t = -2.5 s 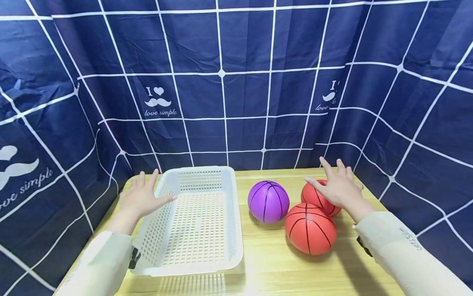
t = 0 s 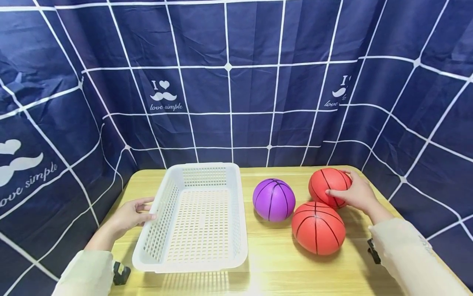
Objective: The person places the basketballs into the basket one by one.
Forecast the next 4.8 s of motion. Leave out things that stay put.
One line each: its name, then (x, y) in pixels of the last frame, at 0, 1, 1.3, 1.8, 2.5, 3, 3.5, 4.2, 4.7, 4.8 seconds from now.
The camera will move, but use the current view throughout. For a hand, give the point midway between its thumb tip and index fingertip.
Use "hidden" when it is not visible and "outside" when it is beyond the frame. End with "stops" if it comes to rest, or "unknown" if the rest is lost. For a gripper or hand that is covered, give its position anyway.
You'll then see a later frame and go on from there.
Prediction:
small orange basketball: (330, 188) (293, 152) (268, 152) (231, 159) (198, 172) (189, 185) (190, 188) (190, 191) stops
right hand: (342, 181) (305, 144) (280, 145) (241, 151) (206, 165) (196, 177) (197, 182) (200, 180) (206, 165) (208, 163)

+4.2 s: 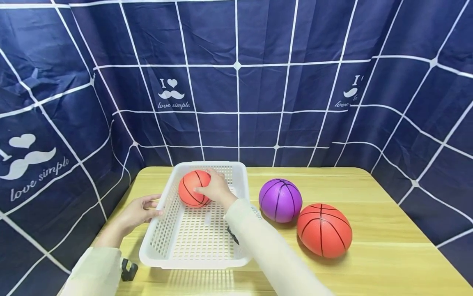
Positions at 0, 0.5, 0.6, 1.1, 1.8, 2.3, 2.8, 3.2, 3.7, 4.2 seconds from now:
purple basketball: (280, 201) (280, 201) (280, 201) (280, 201) (280, 201) (280, 201) (281, 201) (281, 201) (274, 195) (272, 188)
right hand: (206, 178) (212, 163) (215, 161) (237, 154) (272, 162) (283, 175) (283, 191) (284, 195) (280, 186) (279, 179)

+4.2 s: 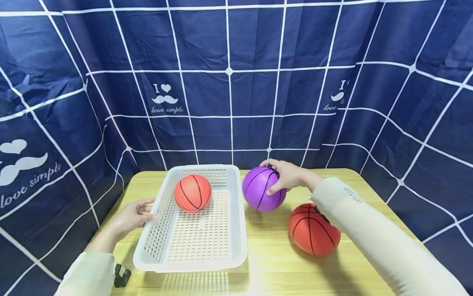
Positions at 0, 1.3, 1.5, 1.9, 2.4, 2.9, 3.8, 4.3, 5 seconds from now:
purple basketball: (265, 189) (216, 190) (206, 201) (189, 222) (179, 234) stops
right hand: (272, 181) (228, 180) (216, 191) (198, 211) (185, 224) (183, 228) (201, 210) (234, 186) (290, 172)

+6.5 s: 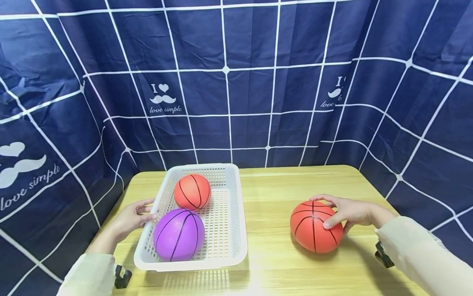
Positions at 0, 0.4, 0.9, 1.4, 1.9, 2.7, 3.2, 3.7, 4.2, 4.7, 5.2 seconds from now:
large orange basketball: (316, 226) (311, 214) (286, 190) (255, 184) (232, 189) (218, 200) (216, 199) (215, 200) stops
right hand: (326, 213) (324, 201) (299, 180) (269, 174) (244, 178) (225, 192) (222, 193) (224, 195) (225, 198) (226, 202) (228, 204)

